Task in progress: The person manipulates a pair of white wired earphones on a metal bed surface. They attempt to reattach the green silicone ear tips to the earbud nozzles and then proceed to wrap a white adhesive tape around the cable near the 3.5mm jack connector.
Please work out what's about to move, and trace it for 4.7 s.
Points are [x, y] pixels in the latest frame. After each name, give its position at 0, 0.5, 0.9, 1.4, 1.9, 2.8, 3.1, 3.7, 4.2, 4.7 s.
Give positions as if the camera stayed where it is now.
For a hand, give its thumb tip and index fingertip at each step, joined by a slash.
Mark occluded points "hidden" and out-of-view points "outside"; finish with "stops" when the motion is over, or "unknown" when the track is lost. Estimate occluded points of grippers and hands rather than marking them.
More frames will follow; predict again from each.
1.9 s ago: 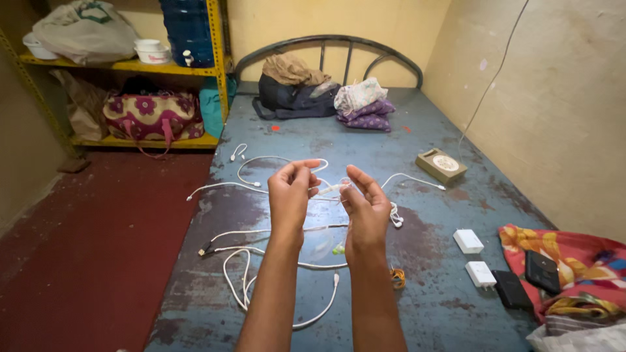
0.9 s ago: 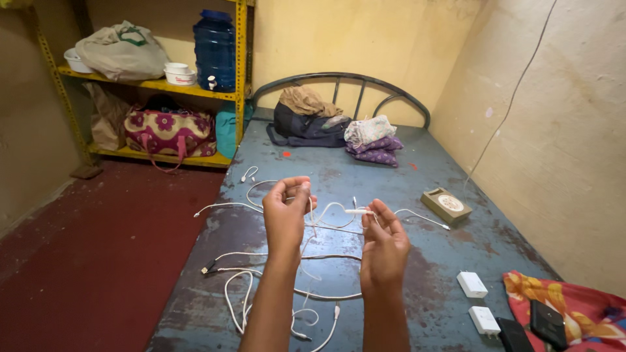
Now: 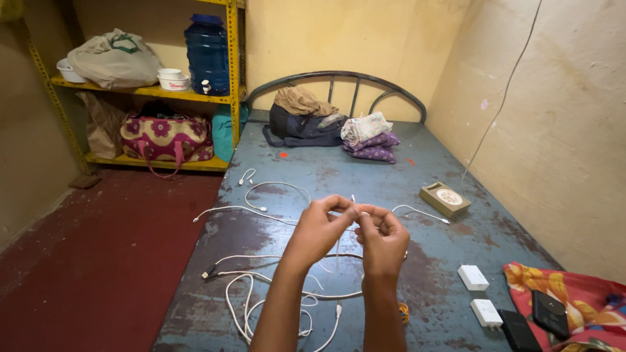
white wired earphones with green tips: [339, 233] [356, 220] [336, 200] [340, 200] [328, 187] [353, 200] [354, 205] [354, 208] [351, 213] [328, 197]
left hand: [356, 211]/[351, 209] [357, 215]/[360, 213] [336, 199]/[336, 200] [338, 191]/[342, 197] [306, 173]/[318, 180] [351, 197]/[352, 187] [354, 202]/[353, 194] [357, 205]/[354, 207] [357, 207]/[356, 215] [315, 179]/[324, 180]
right hand: [364, 213]/[361, 209] [361, 214]/[364, 208] [358, 220]/[363, 208] [351, 207]/[343, 194] [345, 207]/[334, 205] [363, 205]/[349, 208] [363, 203]/[351, 210] [364, 200]/[354, 208] [365, 201]/[362, 205] [343, 209]/[334, 211]

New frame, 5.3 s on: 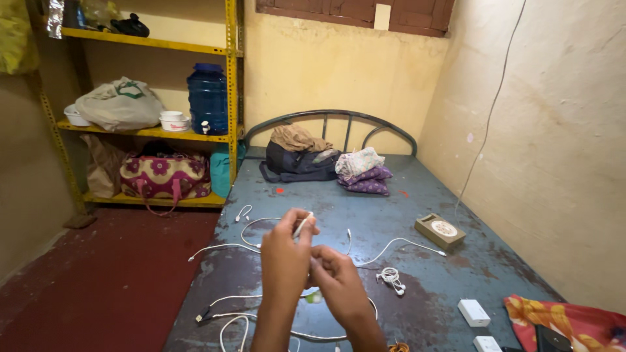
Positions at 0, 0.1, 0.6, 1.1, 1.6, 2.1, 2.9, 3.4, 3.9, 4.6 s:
white wired earphones with green tips: [305, 227] [303, 229] [349, 244] [340, 248] [338, 242] [336, 230] [327, 241] [325, 238] [327, 237] [328, 230]
left hand: [311, 217]/[309, 219] [309, 222]/[309, 224] [344, 241]/[346, 235] [341, 248]/[336, 251] [334, 223]/[338, 230] [334, 217]/[339, 220] [324, 226]/[324, 231] [321, 224]/[323, 229] [318, 221]/[322, 222] [335, 232]/[332, 223]
right hand: [309, 258]/[299, 258] [321, 252]/[312, 255] [364, 244]/[350, 253] [353, 240]/[348, 249] [356, 237]/[343, 239] [344, 238]/[332, 237] [349, 249]/[342, 233] [339, 251]/[341, 234] [336, 251]/[341, 230] [349, 241]/[345, 233]

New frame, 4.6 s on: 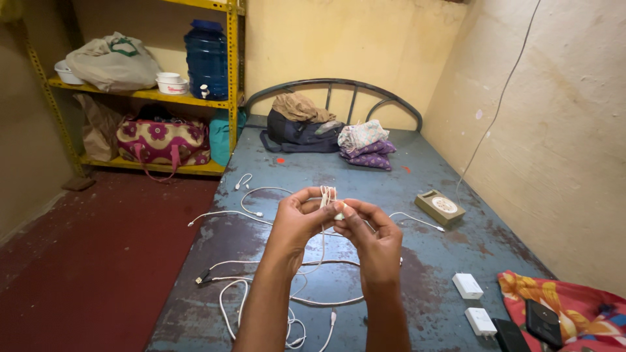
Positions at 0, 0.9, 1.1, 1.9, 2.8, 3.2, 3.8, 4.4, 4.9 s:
left hand: [336, 203]/[333, 193] [340, 206]/[343, 198] [340, 209]/[343, 197] [341, 208]/[343, 199] [342, 206]/[344, 198] [341, 205]/[343, 198] [342, 211]/[341, 206] [324, 196]/[324, 187] [328, 190]/[332, 199]
right hand: [349, 211]/[345, 204] [354, 211]/[348, 200] [354, 210]/[349, 198] [354, 209]/[346, 199] [357, 208]/[348, 199] [352, 210]/[346, 197] [352, 215]/[350, 210] [323, 221]/[333, 193] [339, 210]/[337, 200]

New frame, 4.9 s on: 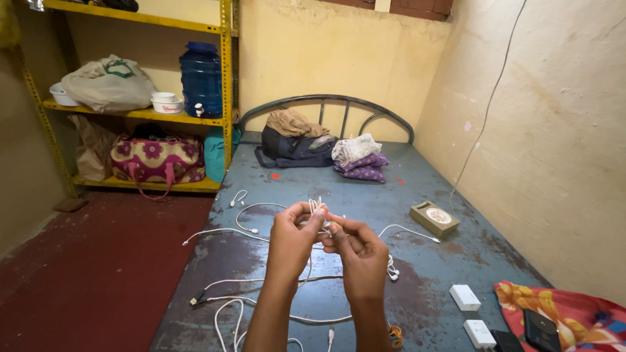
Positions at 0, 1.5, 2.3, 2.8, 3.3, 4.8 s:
white wired earphones with green tips: [320, 215] [374, 249] [375, 230] [363, 227] [360, 230] [349, 217]
left hand: [322, 207]/[327, 215] [278, 233]/[275, 224] [369, 224]/[364, 225] [355, 228]/[356, 228] [349, 227]/[353, 229] [344, 217]/[344, 217]
right hand: [334, 226]/[332, 216] [472, 257]/[461, 247] [398, 224]/[391, 215] [378, 221]/[374, 211] [376, 220]/[374, 211] [355, 227]/[352, 214]

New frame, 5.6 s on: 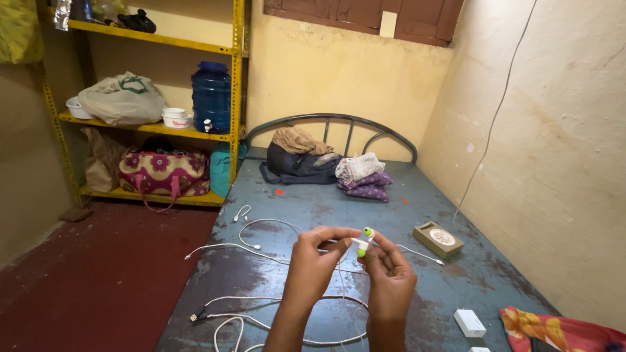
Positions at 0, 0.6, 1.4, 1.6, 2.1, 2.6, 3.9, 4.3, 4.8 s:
left hand: [350, 243]/[356, 233] [353, 243]/[355, 234] [359, 236]/[359, 239] [358, 232]/[361, 231] [359, 232]/[359, 232] [363, 234]/[362, 234] [371, 254]/[373, 250] [368, 238]/[367, 240] [365, 229]/[365, 227]
right hand: [370, 248]/[371, 234] [361, 250]/[359, 236] [372, 242]/[369, 226] [376, 244]/[384, 228] [375, 245]/[381, 227] [378, 243]/[379, 230] [407, 242]/[412, 234] [398, 242]/[412, 236] [376, 243]/[388, 229]

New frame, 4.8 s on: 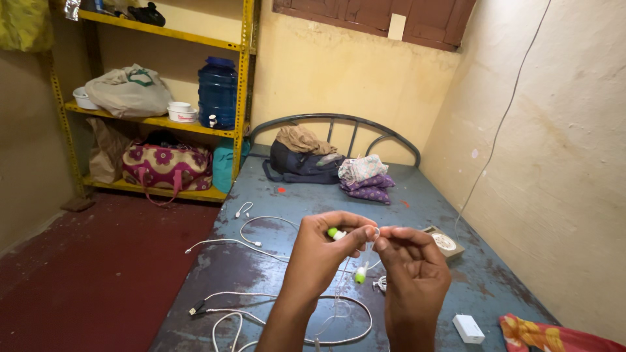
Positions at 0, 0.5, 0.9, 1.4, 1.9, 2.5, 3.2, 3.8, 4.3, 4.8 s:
white wired earphones with green tips: [367, 248] [374, 250] [377, 254] [378, 257] [380, 255] [380, 257] [380, 260] [380, 261] [381, 266] [377, 263]
left hand: [373, 229]/[373, 227] [378, 235]/[379, 235] [380, 235]/[384, 235] [384, 237]/[388, 238] [385, 236]/[387, 236] [385, 239]/[387, 239] [383, 237]/[386, 240] [385, 239]/[386, 240] [383, 244]/[387, 247] [381, 242]/[382, 247]
right hand: [384, 244]/[395, 230] [390, 245]/[390, 230] [394, 247]/[393, 237] [398, 247]/[397, 239] [400, 248]/[395, 234] [403, 247]/[401, 235] [397, 244]/[395, 234] [398, 244]/[396, 236] [398, 249]/[396, 244] [397, 252]/[389, 230]

